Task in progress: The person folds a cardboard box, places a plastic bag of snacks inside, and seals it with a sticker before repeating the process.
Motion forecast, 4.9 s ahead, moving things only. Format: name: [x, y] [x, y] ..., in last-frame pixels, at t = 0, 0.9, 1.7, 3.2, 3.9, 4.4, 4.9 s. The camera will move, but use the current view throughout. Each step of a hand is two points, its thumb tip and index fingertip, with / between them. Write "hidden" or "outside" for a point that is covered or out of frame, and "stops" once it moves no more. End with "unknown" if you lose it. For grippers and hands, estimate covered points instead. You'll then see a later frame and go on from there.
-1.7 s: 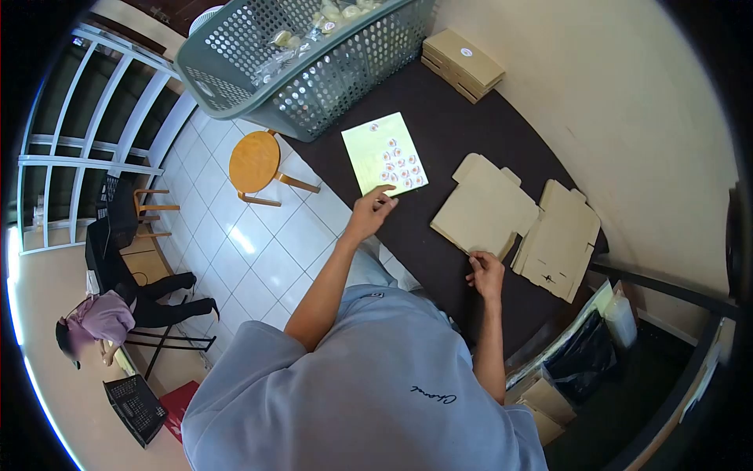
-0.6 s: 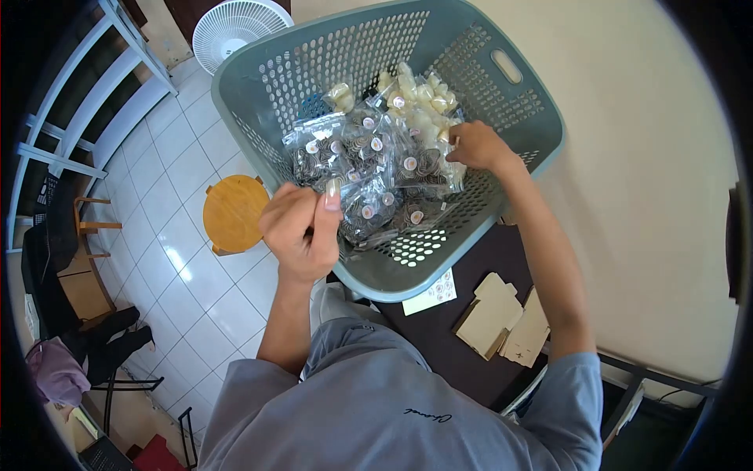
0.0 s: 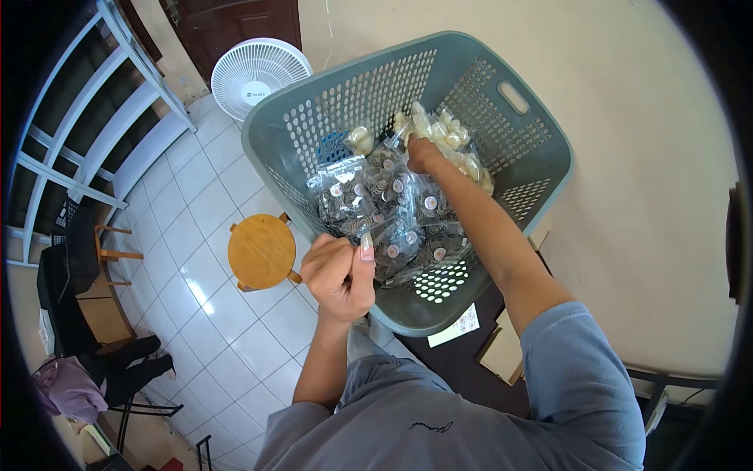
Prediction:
clear bag of dark snacks: hidden [515, 313] [465, 358] [503, 357] stops
left hand: [362, 243]/[364, 265] [464, 363]/[455, 373] [513, 355]/[511, 357] [529, 232]/[514, 216] [399, 171]/[393, 166] [410, 200]/[393, 163] [392, 223]/[388, 207]
right hand: [411, 161]/[415, 138] [574, 341]/[571, 344] [525, 385]/[522, 390] [518, 375]/[524, 372] [504, 363]/[514, 354] [500, 366]/[504, 359] [500, 367]/[503, 362]

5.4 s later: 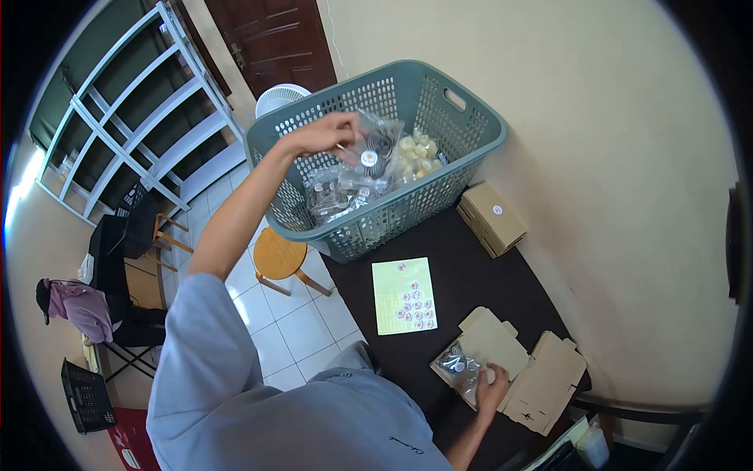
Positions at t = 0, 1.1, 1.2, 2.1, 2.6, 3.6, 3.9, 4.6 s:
clear bag of dark snacks: [372, 148] [511, 361] [491, 362] [432, 356] [441, 351] [462, 364] [474, 372] [473, 375]
left hand: [358, 138]/[356, 137] [424, 327]/[429, 323] [462, 333]/[473, 322] [433, 330]/[426, 334] [446, 311]/[444, 317] [374, 314]/[374, 320] [384, 325]/[381, 327] [386, 350]/[381, 348]
right hand: [482, 372]/[488, 366] [526, 356]/[527, 362] [515, 358]/[516, 365] [436, 378]/[437, 382] [427, 365]/[441, 351] [473, 370]/[471, 365] [500, 374]/[500, 367] [460, 376]/[481, 363]

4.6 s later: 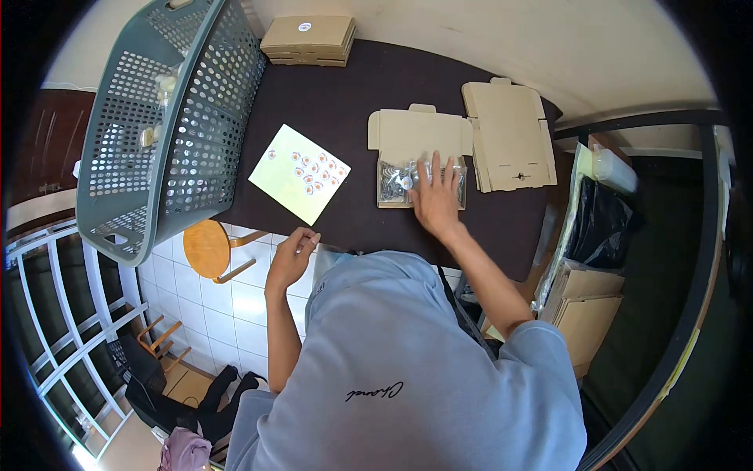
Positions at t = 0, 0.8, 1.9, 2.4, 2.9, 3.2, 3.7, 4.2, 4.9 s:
clear bag of dark snacks: [424, 181] [404, 182] hidden hidden hidden hidden hidden [432, 183] [432, 183]
clear bag of dark snacks: hidden hidden hidden [131, 187] [64, 212] [51, 226] [167, 241] [329, 226] [356, 250]
left hand: [317, 238]/[315, 239] [222, 256]/[225, 247] [71, 225]/[81, 227] [77, 222]/[82, 238] [64, 211]/[62, 196] [50, 215]/[51, 215] [137, 193]/[146, 200] [286, 166]/[299, 192] [343, 219]/[346, 225]
right hand: [413, 193]/[421, 163] [417, 188]/[429, 171] [137, 169]/[138, 166] [128, 170]/[132, 167] [60, 200]/[65, 201] [48, 223]/[53, 224] [172, 226]/[203, 132] [326, 240]/[333, 218] [360, 244]/[370, 255]

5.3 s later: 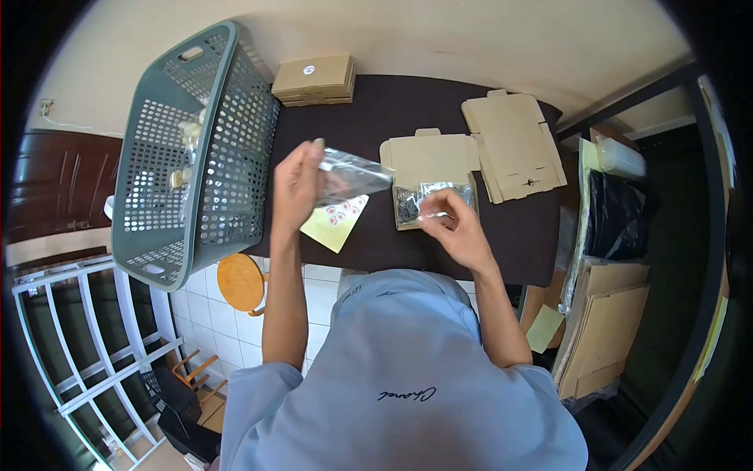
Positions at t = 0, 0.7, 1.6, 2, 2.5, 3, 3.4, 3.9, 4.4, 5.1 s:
clear bag of dark snacks: [349, 178] [390, 212] [391, 209] [392, 222] [389, 232] [405, 214] [421, 207] [441, 201] [429, 188] [445, 189]
left hand: [317, 147]/[327, 169] [393, 229]/[396, 227] [395, 240]/[399, 238] [401, 238]/[403, 232] [380, 247]/[379, 235] [392, 234]/[391, 225] [412, 229]/[412, 220] [420, 240]/[422, 243] [412, 210]/[412, 206] [441, 234]/[438, 203]
right hand: [416, 226]/[422, 208] [405, 227]/[401, 242] [410, 235]/[406, 241] [409, 245]/[406, 241] [384, 252]/[382, 249] [403, 238]/[400, 234] [421, 237]/[421, 231] [454, 211]/[447, 199] [447, 193]/[436, 185] [452, 218]/[456, 195]

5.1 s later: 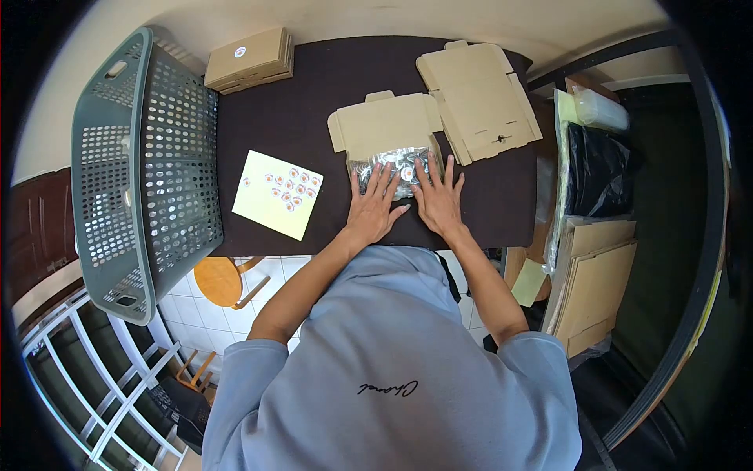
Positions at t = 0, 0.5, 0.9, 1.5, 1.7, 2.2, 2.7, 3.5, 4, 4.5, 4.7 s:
cardboard mailer box: [391, 146] [392, 149] [391, 149] [395, 156] [395, 157] [396, 164] [398, 189] [397, 199] stops
left hand: [405, 208]/[398, 175] [350, 155]/[333, 143] [345, 144]/[342, 149] [350, 145]/[345, 148] [346, 146]/[347, 151] [347, 156]/[345, 163] [351, 174]/[348, 172] [353, 191]/[347, 181] [353, 199]/[348, 192] [354, 201]/[349, 196] [354, 208]/[348, 193]
right hand: [416, 188]/[418, 163] [439, 133]/[445, 124] [436, 126]/[441, 122] [437, 139]/[436, 132] [437, 143]/[432, 131] [432, 149]/[439, 144] [446, 173]/[446, 167] [444, 187]/[444, 171] [446, 197]/[445, 183] [448, 205]/[447, 186] [446, 216]/[444, 191]

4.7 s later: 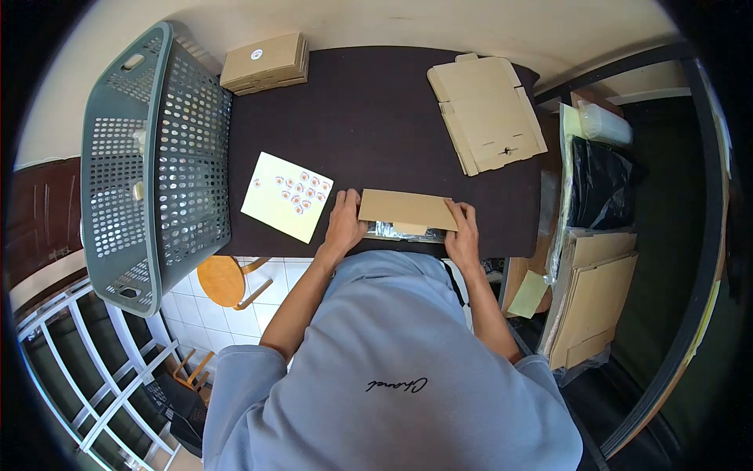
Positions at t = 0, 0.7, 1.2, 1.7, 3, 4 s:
cardboard mailer box: [407, 212] [390, 150] [385, 149] stops
left hand: [363, 213]/[358, 199] [373, 173]/[358, 144] [372, 170]/[354, 145] [372, 177]/[376, 178] [372, 174]/[381, 175] [372, 172]/[384, 174]
right hand: [452, 224]/[451, 200] [409, 172]/[422, 141] [395, 174]/[397, 141] stops

